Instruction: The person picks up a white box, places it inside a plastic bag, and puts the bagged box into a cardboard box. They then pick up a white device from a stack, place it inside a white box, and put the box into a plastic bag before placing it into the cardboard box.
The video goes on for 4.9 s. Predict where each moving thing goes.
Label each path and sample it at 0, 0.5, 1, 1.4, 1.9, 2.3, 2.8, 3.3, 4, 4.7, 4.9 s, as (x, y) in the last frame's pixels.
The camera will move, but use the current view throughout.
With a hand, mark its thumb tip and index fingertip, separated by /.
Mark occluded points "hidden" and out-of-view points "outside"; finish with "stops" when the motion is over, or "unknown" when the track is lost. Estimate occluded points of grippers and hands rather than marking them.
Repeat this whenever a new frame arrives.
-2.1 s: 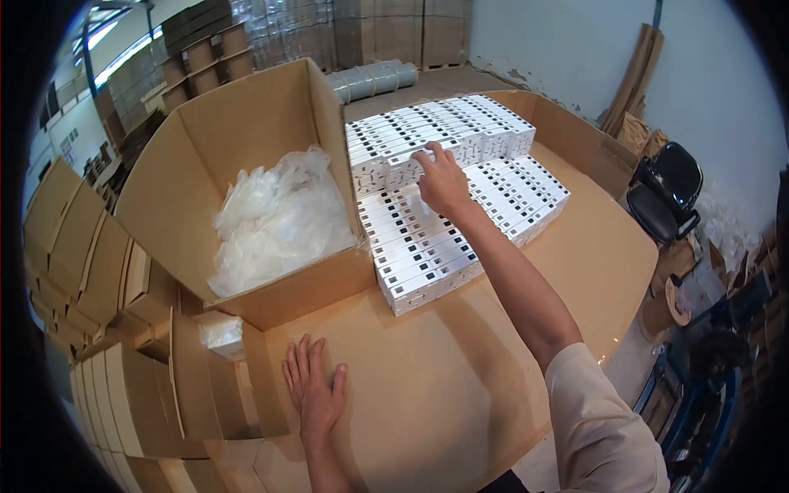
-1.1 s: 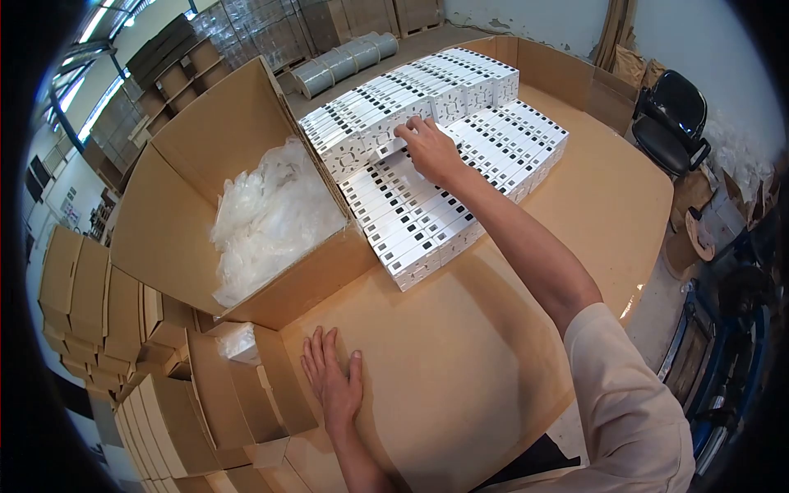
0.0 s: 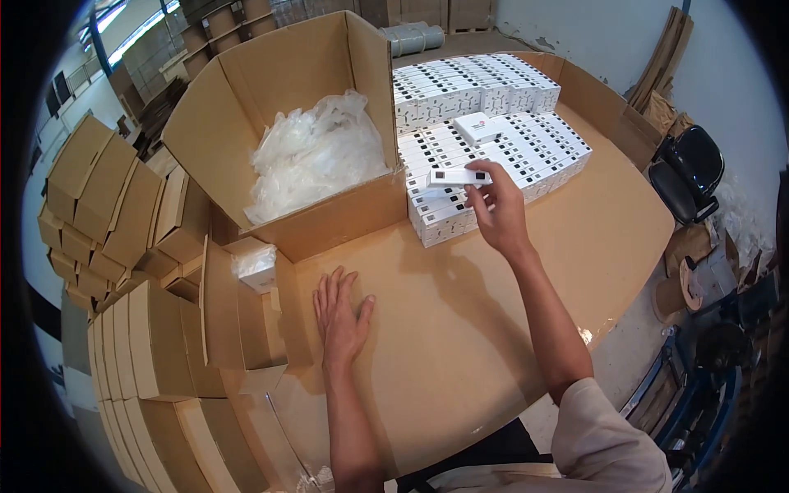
white square box with red logo: (460, 179) (385, 264) (366, 268) (363, 271) (367, 275) stops
left hand: (369, 299)/(353, 276) (340, 281)/(350, 270) (353, 284)/(348, 266) (357, 294)/(344, 278) (356, 294)/(342, 281) (359, 299)/(342, 282) (341, 282)/(334, 275) (322, 189)/(316, 182) (328, 180)/(322, 174) (330, 162)/(314, 151) (329, 150)/(307, 148)
right hand: (470, 188)/(471, 169) (402, 273)/(397, 253) (384, 287)/(380, 275) (386, 285)/(390, 279) (394, 285)/(396, 280) (392, 283)/(398, 279) (405, 284)/(404, 273) (400, 285)/(398, 268) (397, 284)/(391, 264) stops

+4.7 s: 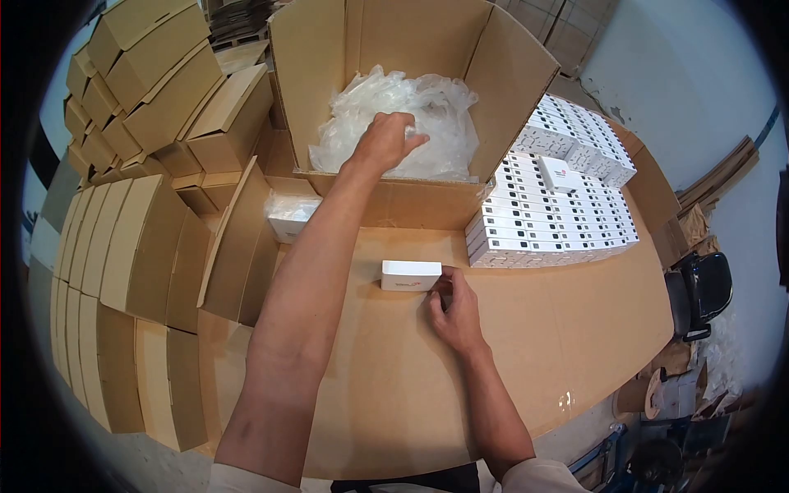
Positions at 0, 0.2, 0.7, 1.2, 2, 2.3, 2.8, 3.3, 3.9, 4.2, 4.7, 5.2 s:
clear plastic bag: hidden hidden hidden (393, 104) (418, 266) (424, 341) (417, 349) (413, 343) (416, 349) (423, 349) (425, 362) (428, 365)
left hand: (421, 142)/(407, 123) (431, 131)/(403, 116) (432, 132)/(402, 97) (394, 101)/(388, 92) (391, 284)/(388, 268) (396, 329)/(398, 314) (403, 322)/(394, 322) (403, 316)/(398, 317) (401, 312)/(400, 305) (392, 310)/(392, 316) (413, 329)/(410, 320) (420, 346)/(416, 338)
right hand: (437, 294)/(438, 273) (436, 295)/(437, 272) (437, 295)/(440, 273) (444, 298)/(447, 278) (462, 315)/(468, 300) (473, 317)/(467, 307) (430, 356)/(437, 320) (430, 323)/(429, 322) (434, 327)/(440, 318) (445, 317)/(448, 316) (441, 318)/(445, 319) (442, 319)/(441, 312)

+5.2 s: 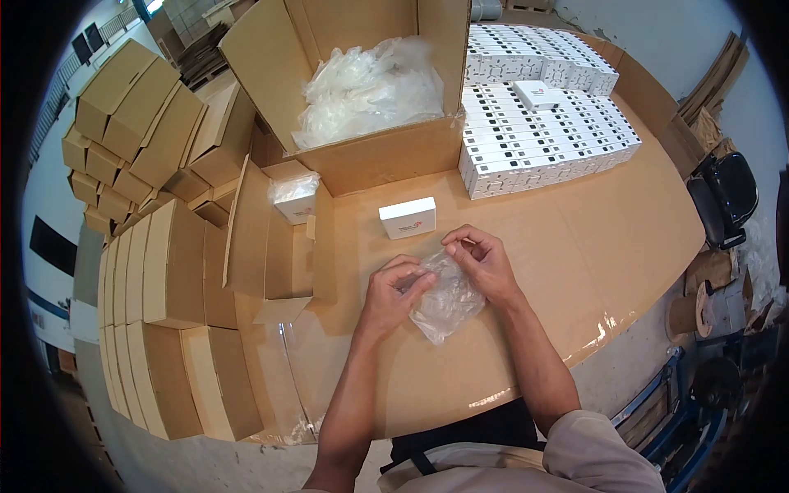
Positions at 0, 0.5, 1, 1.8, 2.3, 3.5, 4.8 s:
clear plastic bag: (444, 298) (439, 310) (431, 313) (437, 301) (425, 302) (432, 285) (411, 272)
left hand: (432, 281)/(429, 276) (433, 284)/(431, 282) (430, 284)/(423, 289) (416, 270)/(401, 288) (408, 267)/(389, 281) (429, 282)/(398, 235) (392, 262)/(386, 240)
right hand: (445, 248)/(444, 243) (434, 272)/(434, 266) (434, 275)/(452, 286) (435, 269)/(445, 276) (439, 268)/(460, 277) (448, 257)/(447, 253) (426, 230)/(411, 207)

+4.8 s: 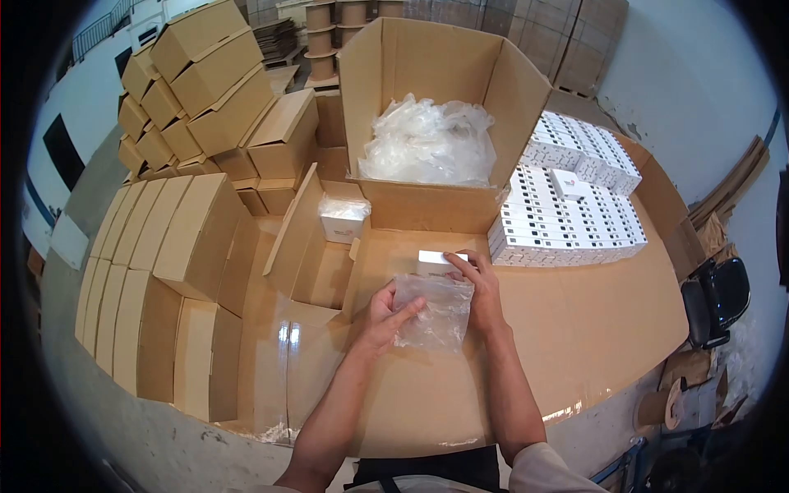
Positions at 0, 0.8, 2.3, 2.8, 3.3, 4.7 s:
white square box with red logo: (441, 263) (471, 253) (446, 284) (445, 286) (441, 283) (447, 275)
clear plastic bag: (434, 313) (438, 319) (433, 326) (430, 326) (423, 326) (427, 311)
left hand: (421, 300)/(418, 280) (434, 307)/(429, 292) (420, 290)/(420, 284) (416, 291)/(403, 284) (407, 285)/(399, 284) (413, 287)/(414, 285)
right hand: (454, 281)/(449, 257) (491, 268)/(497, 258) (466, 282)/(473, 276) (465, 282)/(471, 276) (445, 303)/(461, 272) (471, 272)/(472, 263)

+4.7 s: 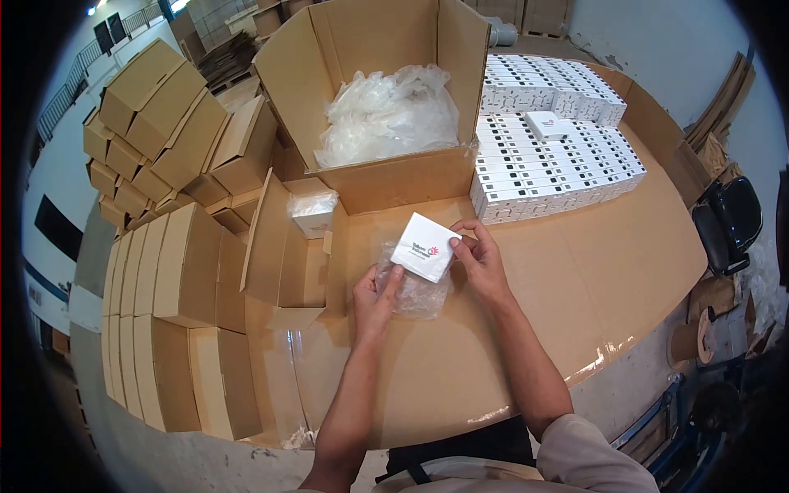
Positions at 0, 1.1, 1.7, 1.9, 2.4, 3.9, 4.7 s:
white square box with red logo: (427, 248) (414, 254) (415, 273) (415, 280) (413, 282) (411, 273) (416, 274)
clear plastic bag: (417, 288) (419, 293) (417, 286) (416, 285) (412, 284) (409, 266) (413, 270)
left hand: (396, 267)/(399, 264) (381, 262)/(396, 262) (379, 261)/(391, 254) (378, 261)/(389, 251) (375, 260)/(386, 250) (373, 261)/(378, 240) (395, 266)/(387, 265)
right hand: (452, 240)/(452, 230) (432, 266)/(435, 228) (436, 263)/(429, 248) (435, 263)/(429, 253) (431, 268)/(429, 260) (425, 272)/(427, 235) (431, 263)/(439, 266)

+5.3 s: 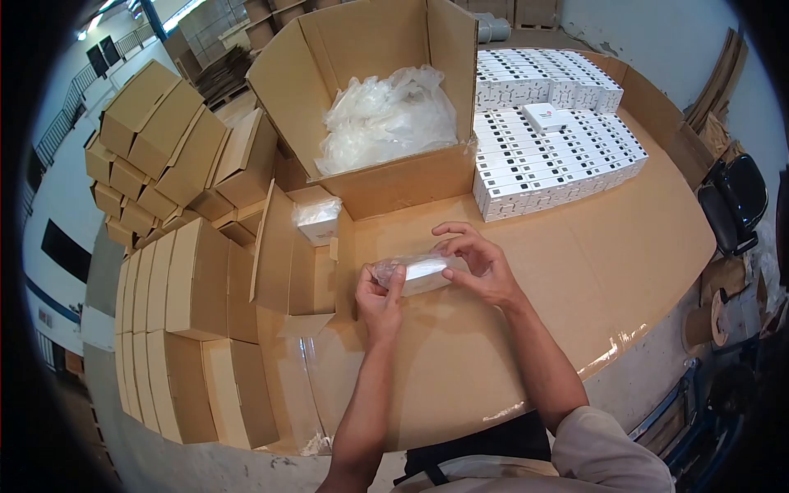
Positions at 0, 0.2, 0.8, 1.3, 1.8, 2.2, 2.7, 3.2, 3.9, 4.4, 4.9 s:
white square box with red logo: (423, 275) (422, 274) (423, 275) (426, 274) (425, 272) (426, 268) (426, 272) (421, 259) (324, 202) (308, 219) (313, 232)
clear plastic bag: (413, 271) (413, 270) (413, 273) (414, 273) (416, 272) (420, 267) (422, 273) (415, 260) (319, 201) (303, 219) (310, 229)
left hand: (399, 265)/(391, 270) (398, 265)/(390, 271) (400, 266)/(390, 266) (401, 267)/(387, 262) (402, 275)/(371, 263) (422, 284)/(422, 274) (414, 280)/(402, 262) (408, 303)/(376, 277) (414, 392)/(406, 367) stops
right hand: (443, 270)/(443, 258) (442, 283)/(433, 272) (437, 277)/(427, 259) (437, 277)/(432, 263) (439, 274)/(436, 261) (440, 272)/(437, 260) (440, 276)/(437, 257) (438, 260)/(433, 236) (354, 205)/(348, 188) (334, 215)/(321, 204) (332, 228)/(326, 224)

